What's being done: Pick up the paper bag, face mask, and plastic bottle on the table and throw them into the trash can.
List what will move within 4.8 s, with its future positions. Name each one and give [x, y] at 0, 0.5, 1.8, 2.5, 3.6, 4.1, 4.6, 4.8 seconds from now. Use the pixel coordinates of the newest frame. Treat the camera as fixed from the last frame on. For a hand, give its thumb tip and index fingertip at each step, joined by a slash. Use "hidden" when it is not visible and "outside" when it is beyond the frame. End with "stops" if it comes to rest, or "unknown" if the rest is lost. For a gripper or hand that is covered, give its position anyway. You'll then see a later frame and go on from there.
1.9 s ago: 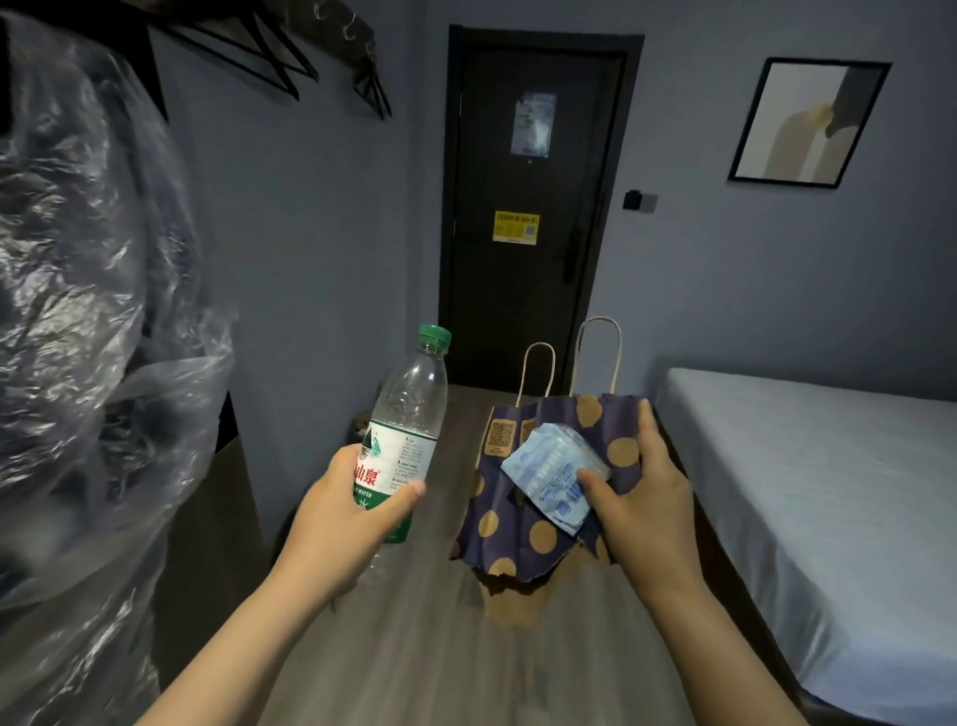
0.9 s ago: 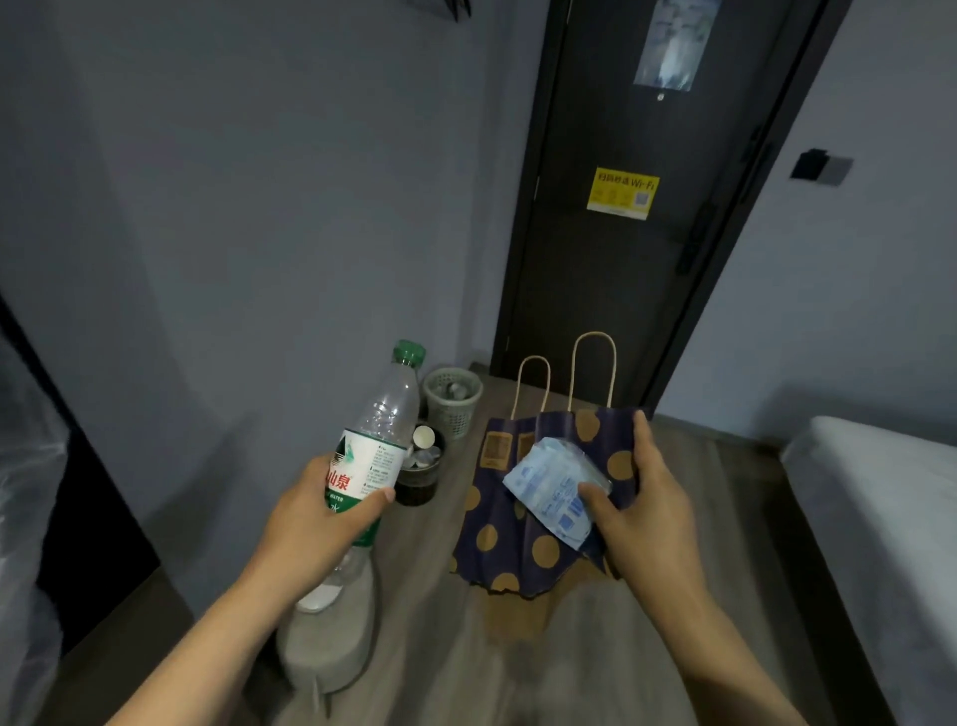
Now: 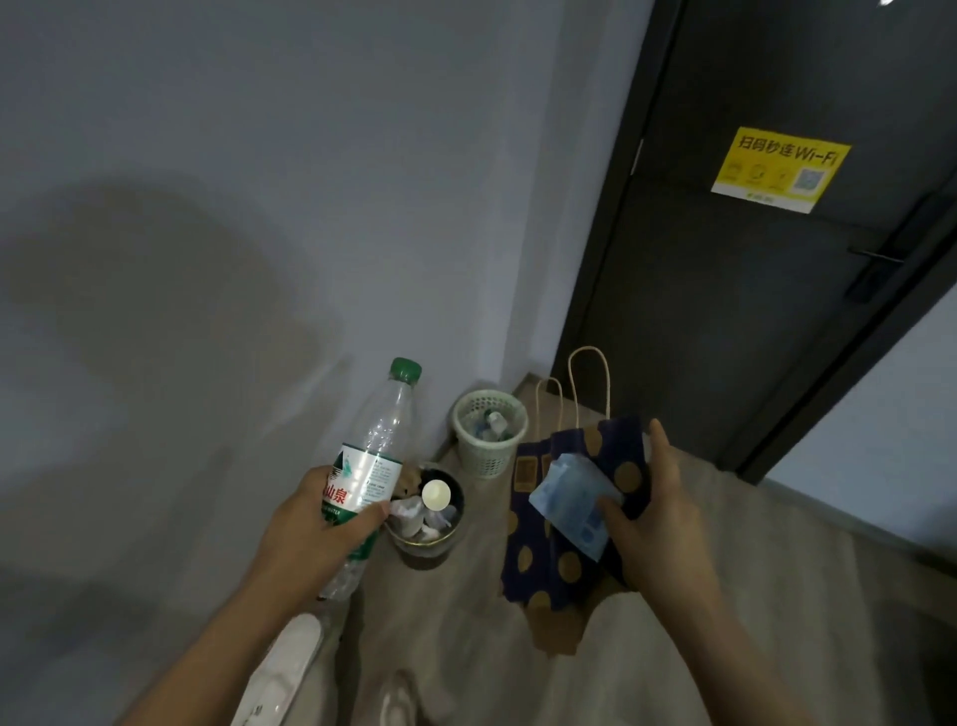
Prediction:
clear plastic bottle with green cap: [363, 476] [396, 350] [410, 440] [401, 468] [385, 478] [383, 478] [384, 482] [388, 488]
navy polka-dot paper bag: [568, 527] [524, 399] [470, 437] [445, 469] [428, 479] [429, 483] stops
light blue face mask packet: [576, 503] [525, 386] [467, 433] [444, 471] [415, 516] [409, 507] stops
left hand: [382, 504]/[354, 475] [409, 360]/[389, 349] [425, 444]/[403, 443] [414, 473]/[392, 466] [396, 484]/[375, 478] [394, 482]/[372, 478] [396, 486]/[374, 481] [400, 491]/[379, 485]
right hand: [602, 494]/[650, 420] [540, 376]/[542, 371] [474, 418]/[477, 418] [445, 465]/[447, 459] [417, 503]/[426, 494] [420, 499]/[419, 481] [431, 514]/[422, 510] [432, 520]/[419, 513]

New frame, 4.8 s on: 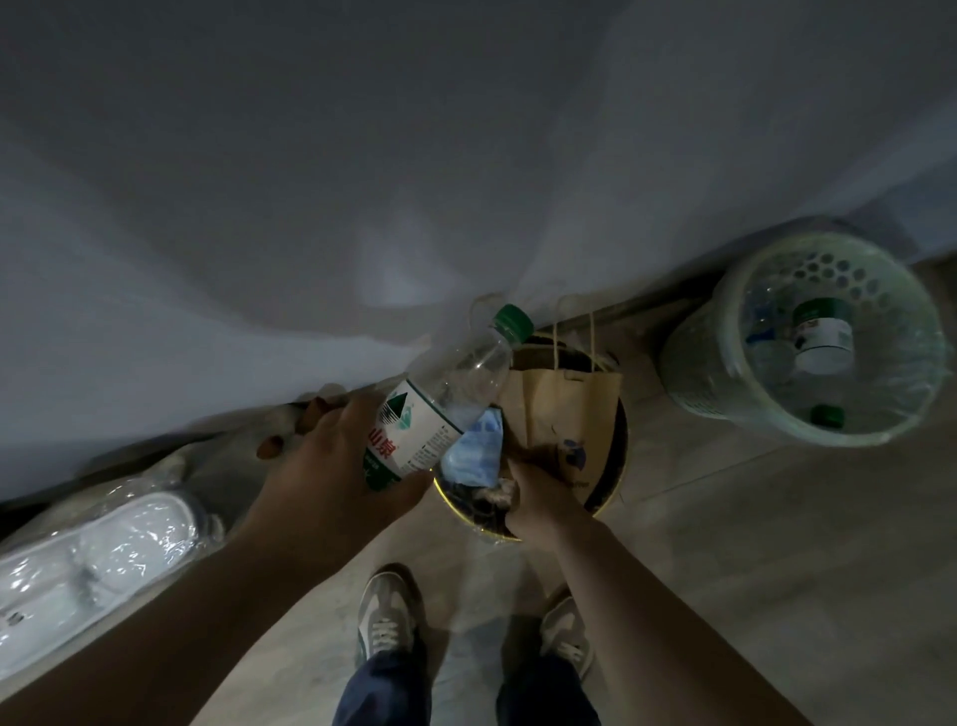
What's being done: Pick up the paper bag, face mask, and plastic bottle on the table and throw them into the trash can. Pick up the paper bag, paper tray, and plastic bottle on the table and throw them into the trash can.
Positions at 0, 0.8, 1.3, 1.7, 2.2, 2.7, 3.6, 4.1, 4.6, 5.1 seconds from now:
clear plastic bottle with green cap: [423, 419] [699, 448] outside [929, 330] [929, 330] [929, 330] hidden hidden hidden hidden
navy polka-dot paper bag: [559, 427] [546, 411] [546, 411] [546, 411] [546, 411] [546, 411] hidden hidden hidden hidden
left hand: [433, 477]/[400, 398] [707, 513]/[672, 382] [852, 501]/[826, 389] [809, 458]/[795, 391] [901, 416]/[843, 337] unknown
right hand: [506, 506]/[498, 455] [874, 416]/[842, 389] outside outside outside unknown

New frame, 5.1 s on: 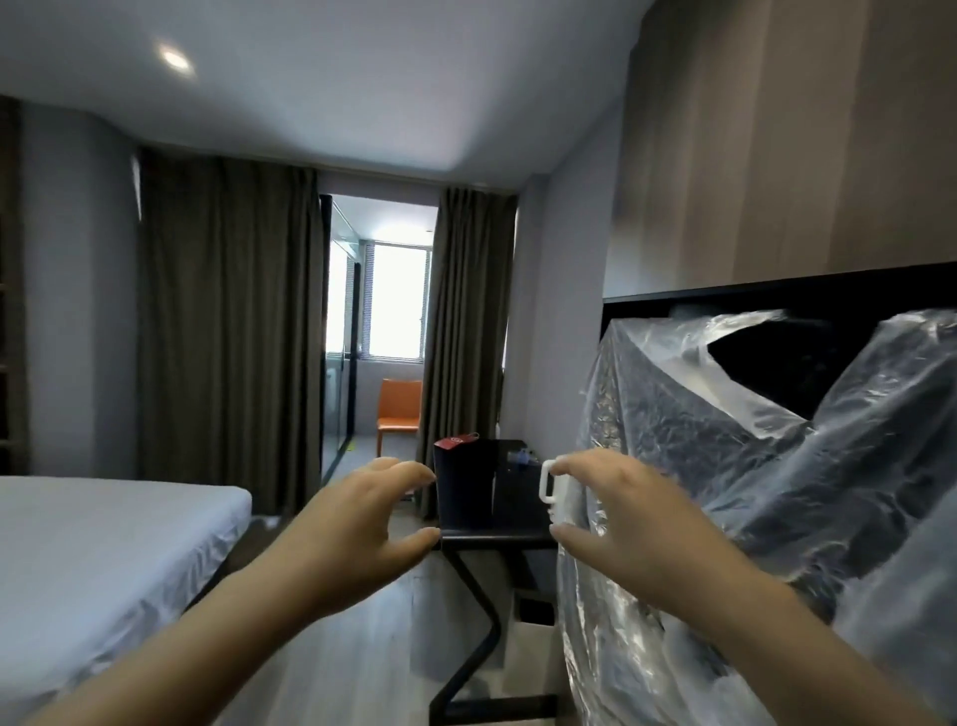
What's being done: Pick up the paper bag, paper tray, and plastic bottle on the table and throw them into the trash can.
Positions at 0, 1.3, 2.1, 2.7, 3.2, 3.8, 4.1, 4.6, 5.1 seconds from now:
left hand: [449, 527]/[449, 463] [404, 398]/[407, 383] [409, 381]/[411, 372] [419, 387]/[422, 380] [431, 395]/[433, 392] [438, 413]/[441, 413] [445, 421]/[447, 422] [453, 431]/[455, 430] [463, 438]/[469, 441]
right hand: [542, 517]/[535, 452] [436, 399]/[438, 384] [436, 383]/[439, 374] [442, 388]/[446, 382] [454, 392]/[459, 388] [458, 404]/[466, 402] [465, 409]/[472, 408] [474, 418]/[481, 418] [477, 423]/[485, 423]

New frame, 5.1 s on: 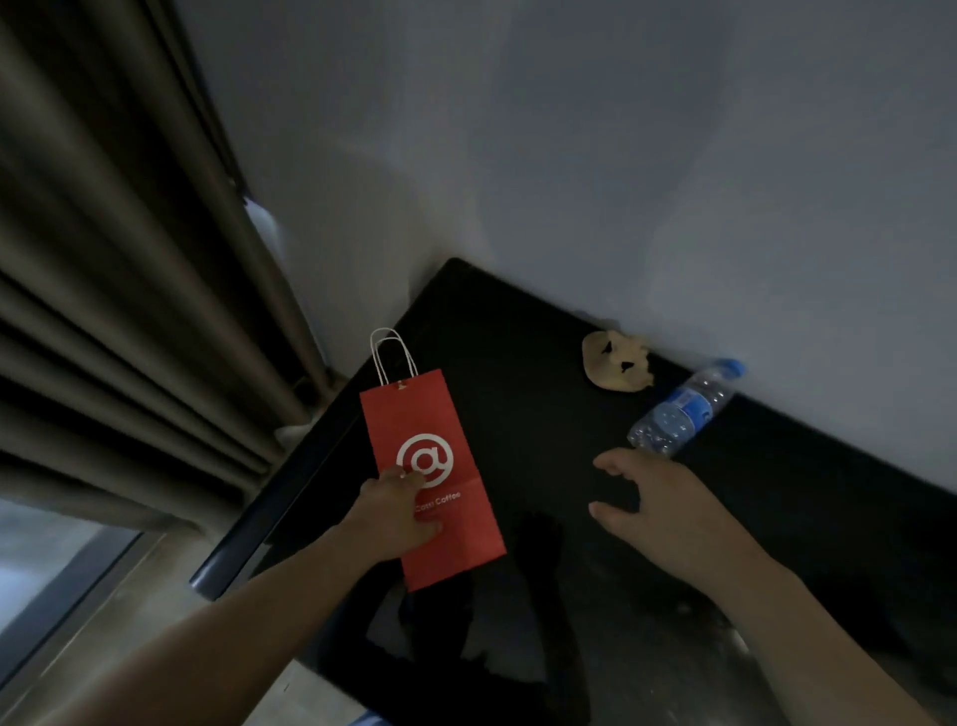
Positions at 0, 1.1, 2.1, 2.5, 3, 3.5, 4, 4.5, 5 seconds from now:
red paper coffee bag: [432, 477] [504, 450] [504, 450] [504, 450] [504, 450] [512, 443] [510, 445] [488, 480] [483, 513]
brown pulp cup tray: [616, 361] [635, 360] [587, 381] [508, 430] [501, 451] [510, 461] [511, 458] [503, 468] [502, 498]
clear plastic bottle with blue cap: [683, 412] [683, 412] [693, 405] [684, 408] [625, 435] [622, 436] [626, 436] [627, 445] [645, 477]
left hand: [443, 522]/[427, 475] [632, 384]/[628, 340] [594, 386]/[575, 358] [512, 440]/[491, 411] [508, 460]/[497, 398] [487, 485]/[550, 408] [504, 481]/[549, 410] [509, 490]/[515, 427] [508, 525]/[514, 458]
right hand: [586, 506]/[586, 449] [695, 479]/[696, 443] [682, 423]/[711, 394] [648, 419]/[702, 372] [612, 482]/[658, 422] [612, 479]/[659, 421] [611, 478]/[661, 422] [617, 490]/[660, 432] [623, 520]/[687, 470]

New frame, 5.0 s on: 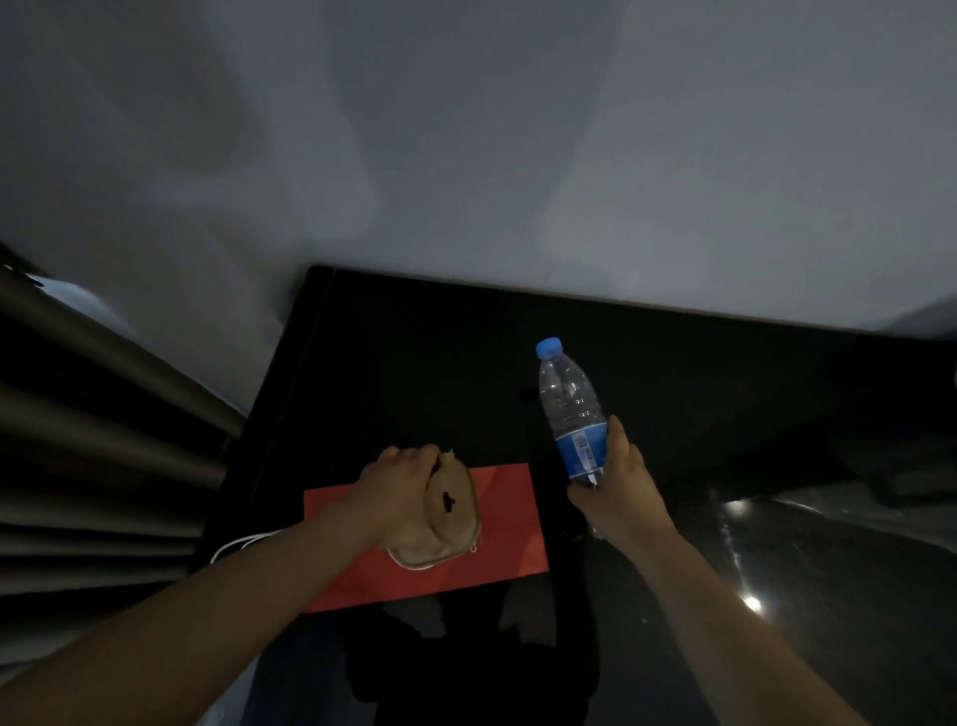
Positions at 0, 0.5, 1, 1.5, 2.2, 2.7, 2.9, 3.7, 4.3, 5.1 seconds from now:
red paper coffee bag: [426, 536] [432, 532] [641, 593] hidden hidden hidden hidden hidden outside outside
brown pulp cup tray: [441, 512] [439, 485] [674, 567] hidden hidden hidden hidden hidden outside outside
clear plastic bottle with blue cap: [577, 433] [641, 473] outside hidden hidden hidden hidden hidden hidden outside
left hand: [451, 543]/[441, 465] [462, 513]/[431, 427] [685, 573]/[620, 418] unknown
right hand: [567, 488]/[614, 412] [608, 525]/[679, 449] [890, 713]/outside unknown

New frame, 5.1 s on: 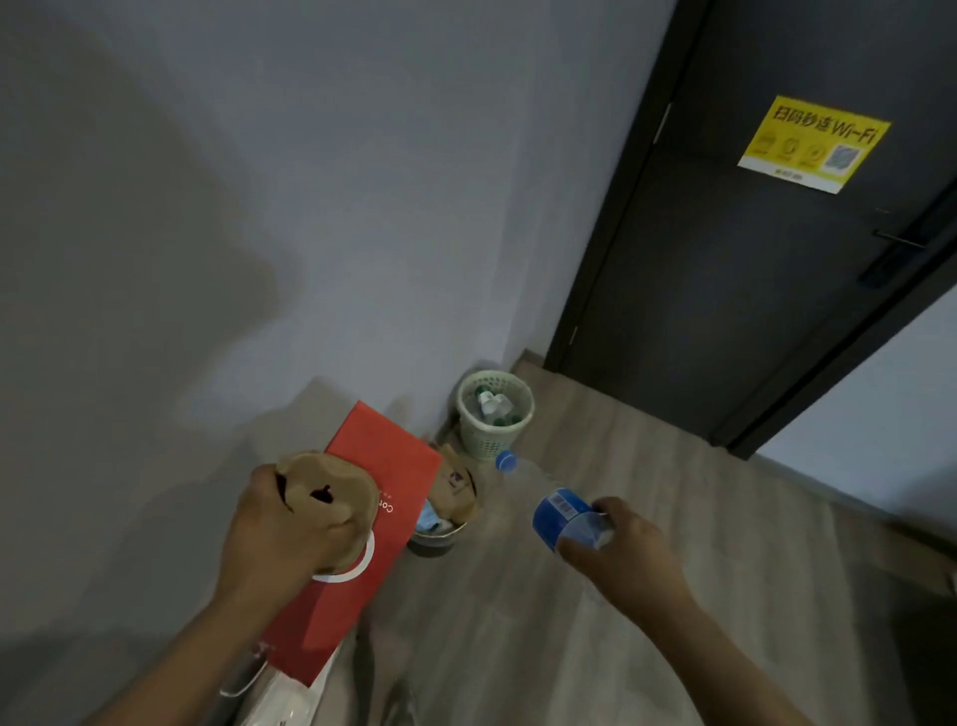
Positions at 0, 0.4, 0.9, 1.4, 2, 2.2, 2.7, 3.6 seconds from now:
red paper coffee bag: [350, 539] [408, 390] [442, 387] [452, 435] [442, 478] [440, 482] [447, 463] [463, 450]
brown pulp cup tray: [326, 503] [392, 371] [440, 369] [445, 425] [433, 473] [433, 481] [446, 463] [463, 446]
clear plastic bottle with blue cap: [561, 513] [548, 399] [553, 343] [519, 382] [500, 419] [497, 418] [507, 403] [521, 386]
left hand: [349, 511]/[310, 482] [408, 401]/[373, 381] [428, 385]/[420, 386] [453, 436]/[425, 438] [447, 484]/[404, 478] [448, 493]/[407, 483] [462, 477]/[419, 461] [477, 412]/[463, 404]
right hand: [561, 538]/[581, 514] [546, 413]/[565, 399] [556, 355]/[566, 343] [524, 390]/[530, 382] [502, 426]/[508, 417] [501, 425]/[507, 416] [508, 409]/[516, 403] [517, 387]/[530, 381]

